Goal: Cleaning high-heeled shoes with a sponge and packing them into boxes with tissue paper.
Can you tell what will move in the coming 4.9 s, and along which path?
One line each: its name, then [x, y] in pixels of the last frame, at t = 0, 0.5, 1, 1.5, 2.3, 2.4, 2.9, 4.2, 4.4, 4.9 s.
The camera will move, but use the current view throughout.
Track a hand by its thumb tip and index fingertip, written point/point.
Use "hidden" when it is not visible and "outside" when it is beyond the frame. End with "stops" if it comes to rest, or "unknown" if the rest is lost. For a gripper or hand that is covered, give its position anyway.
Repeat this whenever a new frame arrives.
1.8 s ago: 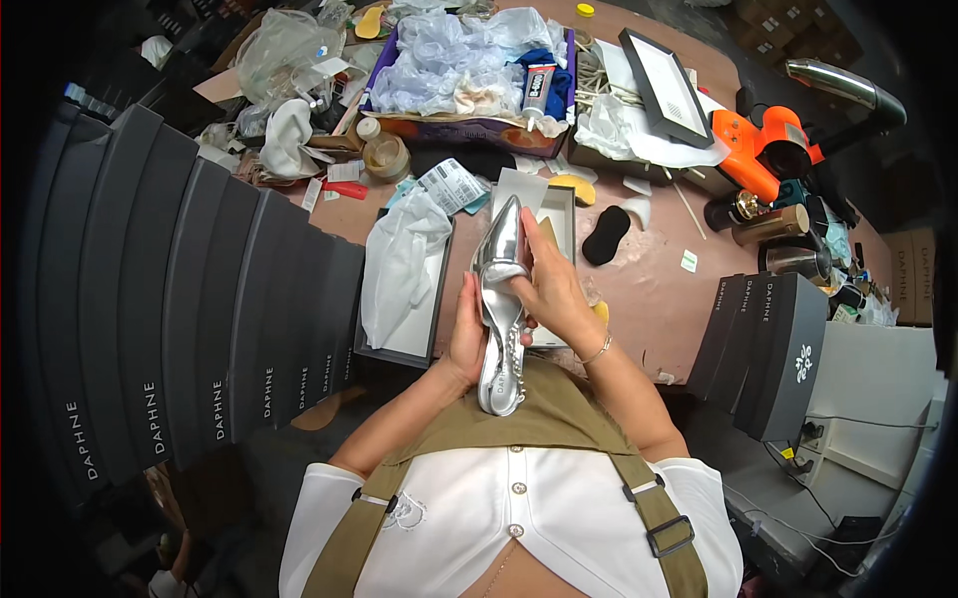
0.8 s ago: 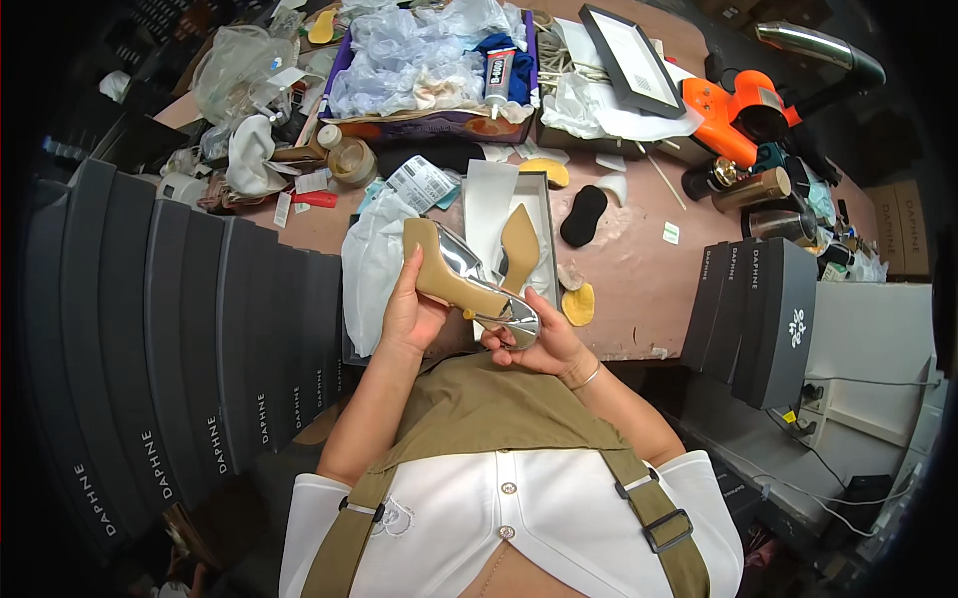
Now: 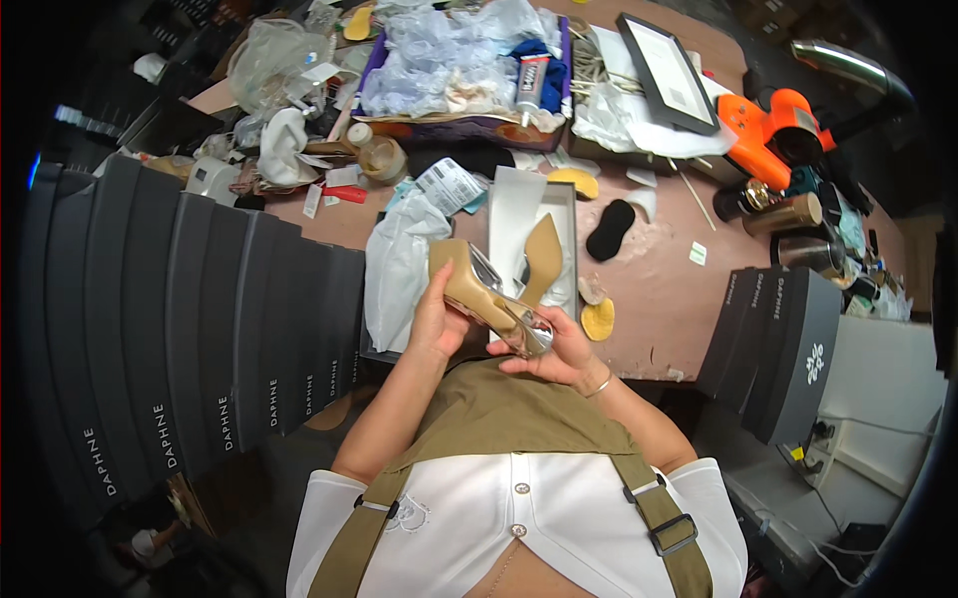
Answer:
silver high-heeled shoe: [486, 296] [544, 259] [541, 283] [492, 371] hidden hidden hidden hidden hidden hidden
silver high-heeled shoe: [540, 262] [540, 262] [540, 262] [540, 262] [540, 262] [540, 262] [551, 269] [638, 354] [660, 370] [667, 451]
white translucent shoe bag: [400, 266] [416, 264] [441, 303] [437, 355] [661, 334] [681, 315] [679, 306] stops
white translucent shoe bag: hidden hidden hidden [554, 301] [554, 301] [554, 301] [554, 301] [526, 283] [470, 183] [516, 230]
left hand: [448, 262]/[464, 258] [433, 203]/[420, 203] [412, 292]/[406, 272] [451, 372]/[446, 363] [613, 454]/[626, 439] [606, 384]/[612, 356] [521, 294]/[506, 240] [520, 242]/[521, 245] [481, 203]/[484, 201] [530, 246]/[528, 238]
right hand: [538, 306]/[499, 302] [584, 282]/[542, 280] [596, 291]/[543, 313] [512, 360]/[488, 364] [626, 320]/[632, 298] [640, 324]/[645, 304] [596, 341]/[592, 323] [591, 406]/[622, 351] [617, 398]/[644, 341] [643, 394]/[612, 375]

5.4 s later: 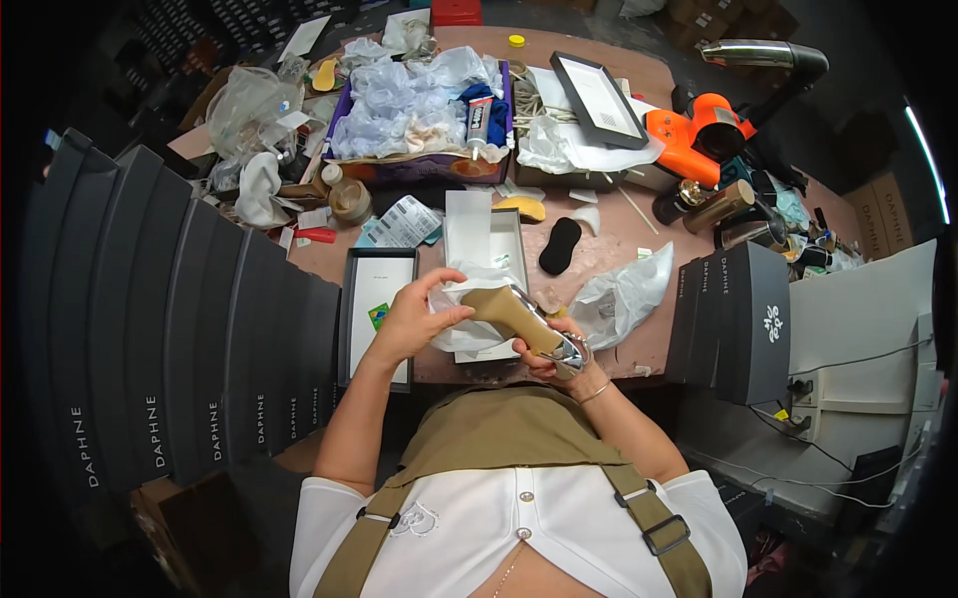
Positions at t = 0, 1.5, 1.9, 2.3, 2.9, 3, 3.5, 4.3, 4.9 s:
silver high-heeled shoe: [524, 323] [549, 263] [553, 248] hidden hidden hidden hidden hidden hidden
white translucent shoe bag: [621, 298] [621, 298] [621, 298] [621, 298] [621, 298] [621, 298] [621, 298] [632, 295] [559, 252]
white translucent shoe bag: [472, 309] [533, 268] [537, 279] [404, 256] [595, 288] [592, 275] [484, 307] [486, 288] [486, 288]
white tissue paper sheet: [467, 232] [467, 232] [467, 232] [467, 232] [455, 241] [465, 227] [460, 260] stops
left hand: [460, 301]/[460, 284] [528, 361]/[526, 316] [537, 384]/[537, 348] [407, 285]/[403, 268] [479, 278]/[486, 275] [481, 235]/[486, 232] [483, 294]/[489, 295] [561, 261]/[570, 277] [520, 239]/[501, 216]
right hand: [553, 317]/[515, 324] [525, 327]/[526, 294] [518, 289]/[517, 267] [492, 346]/[474, 323] [595, 320]/[594, 304] [570, 312]/[572, 300] [487, 351]/[497, 315] [669, 268]/[662, 255] [599, 312]/[604, 274]

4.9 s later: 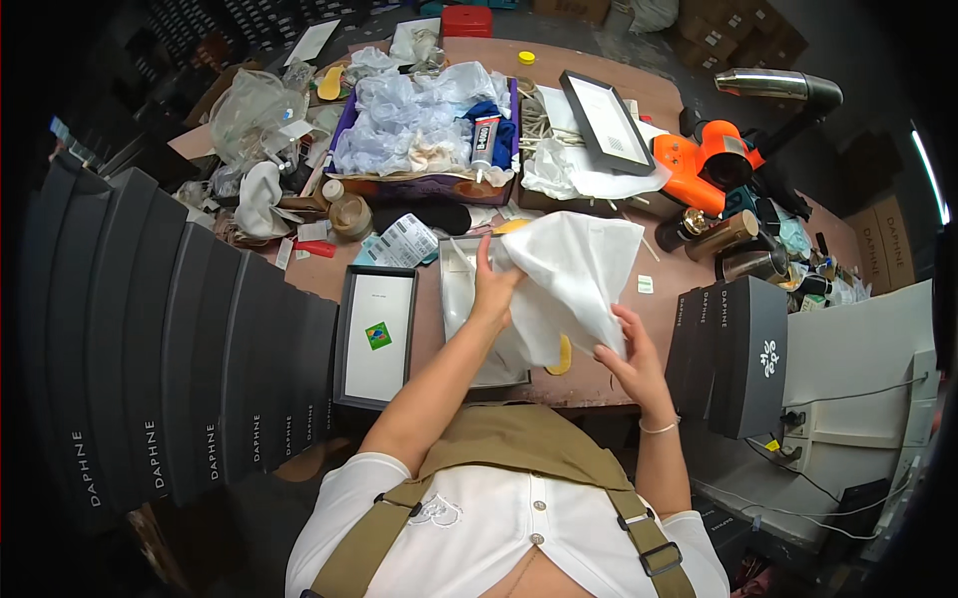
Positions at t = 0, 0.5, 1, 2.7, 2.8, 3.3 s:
white translucent shoe bag: [566, 284] [480, 312] hidden hidden hidden hidden
dark gray shoebox lid with white interior: [377, 335] [376, 336] [504, 318] hidden hidden [781, 475]
closed dark gray Daphne shoebox: [42, 306] [42, 306] [42, 306] [59, 350] [73, 321] [400, 361]
left hand: [527, 268]/[509, 242] [423, 364]/[402, 350] [449, 356]/[445, 339] [433, 452]/[422, 412] [410, 457]/[400, 420] [300, 442]/[360, 375]
right hand: [601, 350]/[609, 310] [497, 341]/[501, 306] [536, 324]/[537, 310] unknown

